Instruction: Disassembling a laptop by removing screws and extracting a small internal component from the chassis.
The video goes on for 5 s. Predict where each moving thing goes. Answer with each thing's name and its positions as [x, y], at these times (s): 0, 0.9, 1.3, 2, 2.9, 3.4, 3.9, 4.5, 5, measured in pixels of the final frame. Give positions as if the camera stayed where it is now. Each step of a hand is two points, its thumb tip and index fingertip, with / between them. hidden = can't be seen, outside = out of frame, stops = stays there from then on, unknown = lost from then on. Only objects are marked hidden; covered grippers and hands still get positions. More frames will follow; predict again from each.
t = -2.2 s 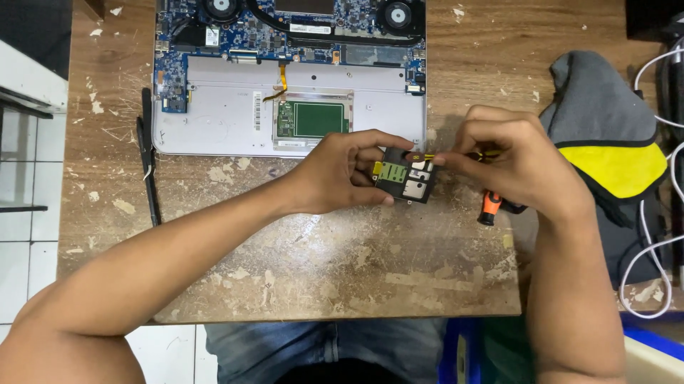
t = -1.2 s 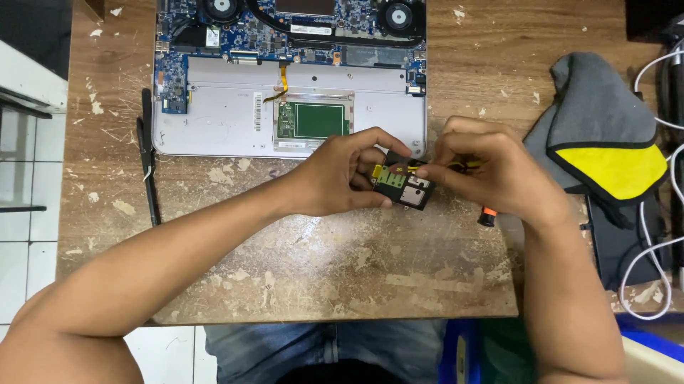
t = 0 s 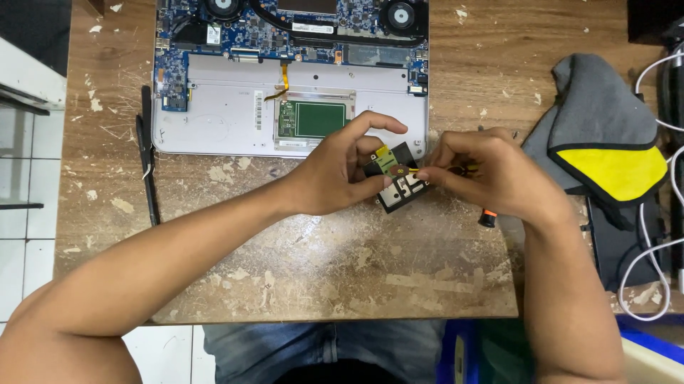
thin yellow tool with brown tip: [438, 171] [448, 158] [444, 151] [444, 157] [438, 164] [440, 171] [448, 166] [444, 157] [444, 157]
left hand: [392, 180]/[404, 135] [392, 174]/[405, 140] [392, 174]/[406, 143] [390, 178]/[408, 150] [390, 187]/[412, 159] [393, 178]/[411, 142] stops
right hand: [421, 180]/[442, 182] [435, 166]/[461, 172] [432, 159]/[462, 162] [427, 164]/[454, 168] [424, 174]/[453, 178] [428, 181]/[456, 184] [433, 175]/[469, 175] [428, 168]/[456, 172] [429, 163]/[467, 168]

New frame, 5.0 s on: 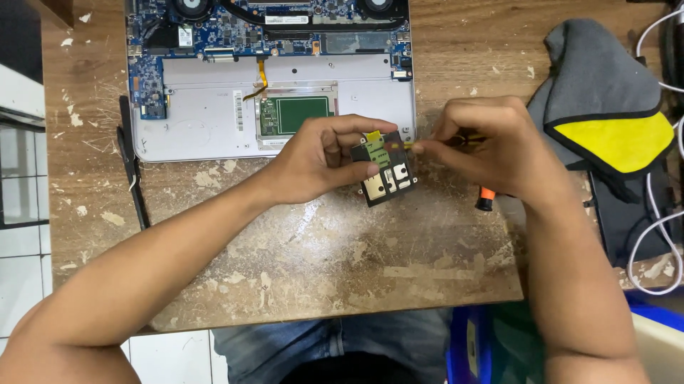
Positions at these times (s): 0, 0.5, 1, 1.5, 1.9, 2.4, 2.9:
small black module with green label and metal plates: [384, 169] [384, 171] [382, 160] [381, 167] [382, 176] [379, 176] [373, 157]
thin yellow tool with brown tip: [430, 143] [431, 139] [435, 153] [418, 159] [408, 159] [403, 170] [404, 166]
left hand: [379, 175]/[396, 131] [378, 176]/[395, 132] [378, 170]/[391, 119] [364, 194]/[394, 131] [365, 201]/[383, 143] [372, 206]/[378, 152] [370, 187]/[370, 130]
right hand: [415, 150]/[454, 153] [415, 147]/[450, 152] [423, 166]/[454, 167] [403, 169]/[441, 161] [391, 167]/[421, 165] [383, 180]/[418, 172] [388, 174]/[422, 171]

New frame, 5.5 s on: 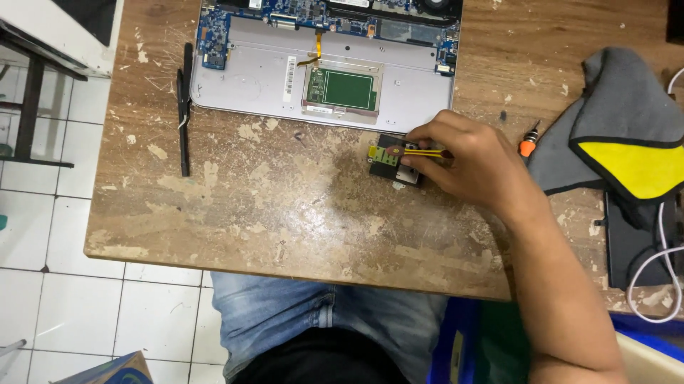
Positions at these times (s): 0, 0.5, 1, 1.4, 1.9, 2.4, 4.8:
thin yellow tool with brown tip: [421, 153] [419, 155] [419, 156] [431, 164] [444, 157] [444, 172] [431, 164]
right hand: [413, 165]/[411, 144] [412, 166]/[408, 145] [409, 172]/[409, 143] [435, 165]/[436, 164] [450, 161]/[442, 158] [447, 180]/[449, 178] [429, 170]/[436, 161]

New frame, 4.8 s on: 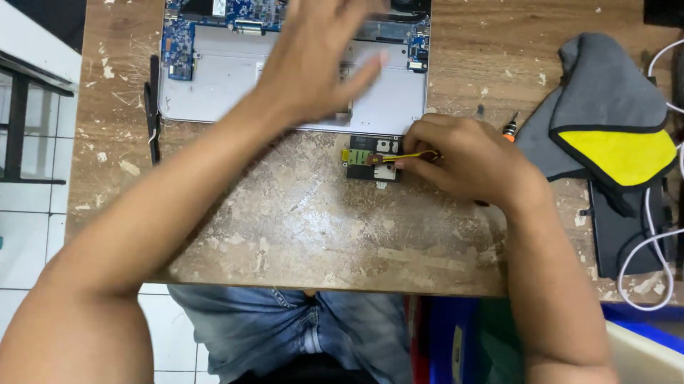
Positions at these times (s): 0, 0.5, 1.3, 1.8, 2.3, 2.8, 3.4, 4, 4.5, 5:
small black module with green label and metal plates: [373, 158] [368, 154] [363, 143] [357, 133] [363, 131] [360, 135] [360, 141] [361, 138] [355, 165] [354, 159]
thin yellow tool with brown tip: [405, 157] [399, 158] [405, 142] [414, 117] [393, 132] [404, 133] [392, 134] [396, 128] [401, 127] [406, 133]
left hand: [379, 53]/[386, 11] [366, 172]/[360, 142] [359, 144]/[371, 131] [355, 149]/[362, 131] [357, 148]/[370, 134] [356, 148]/[370, 136] [358, 148]/[367, 149] [357, 140]/[372, 129] [359, 166]/[371, 153] [356, 158]/[369, 148]
right hand: [404, 163]/[410, 154] [393, 184]/[393, 141] [389, 155]/[390, 121] [415, 119]/[415, 116] [393, 141]/[399, 127] [406, 137]/[410, 137] [386, 138]/[407, 134] [387, 129]/[408, 127] [391, 127]/[416, 128] [397, 134]/[418, 140]

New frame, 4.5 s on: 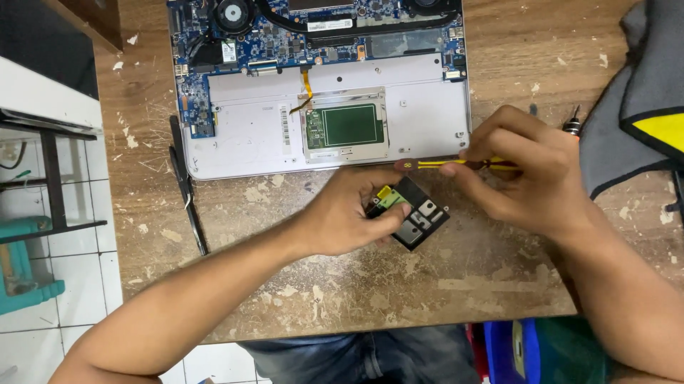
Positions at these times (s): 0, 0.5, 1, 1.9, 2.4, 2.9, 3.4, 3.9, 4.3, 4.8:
small black module with green label and metal plates: [408, 213] [407, 207] [411, 197] [417, 189] [414, 188] [418, 205] [412, 194] [399, 172] [410, 195] [407, 189]
thin yellow tool with brown tip: [454, 164] [462, 170] [449, 177] [458, 169] [458, 178] [457, 170] [459, 168] [461, 166] [460, 167] [457, 172]
left hand: [412, 211]/[421, 191] [407, 204]/[418, 187] [409, 196]/[416, 185] [410, 227]/[407, 187] [409, 228]/[396, 158] [406, 236]/[420, 174] [397, 220]/[417, 154] [385, 192]/[404, 131] [392, 216]/[423, 154] [392, 213]/[416, 146]
right hand: [443, 165]/[473, 163] [452, 174]/[476, 176] [444, 181]/[463, 185] [458, 169]/[475, 176] [454, 180]/[465, 184] [450, 172]/[466, 175] [453, 170]/[469, 180] [454, 167]/[474, 176] [452, 173]/[474, 181] [447, 174]/[469, 182]

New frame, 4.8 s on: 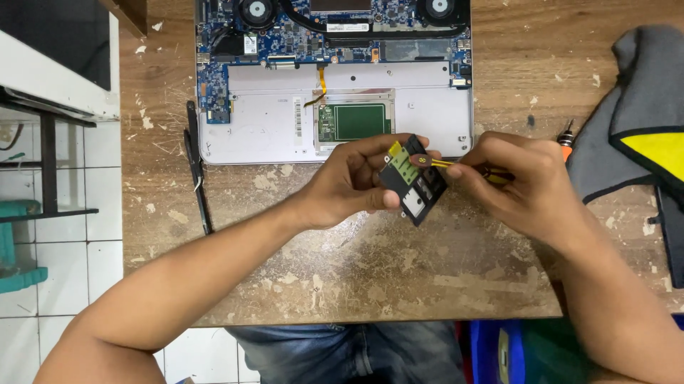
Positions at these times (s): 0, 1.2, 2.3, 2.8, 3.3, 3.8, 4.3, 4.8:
small black module with green label and metal plates: [413, 179] [414, 171] [414, 168] [414, 170] [415, 168] [413, 166] [412, 165] [418, 175]
left hand: [399, 199]/[423, 141] [400, 192]/[414, 131] [403, 195]/[410, 129] [405, 197]/[413, 130] [406, 192]/[411, 129] [405, 191]/[408, 131] [405, 193]/[408, 129] [409, 204]/[413, 146]

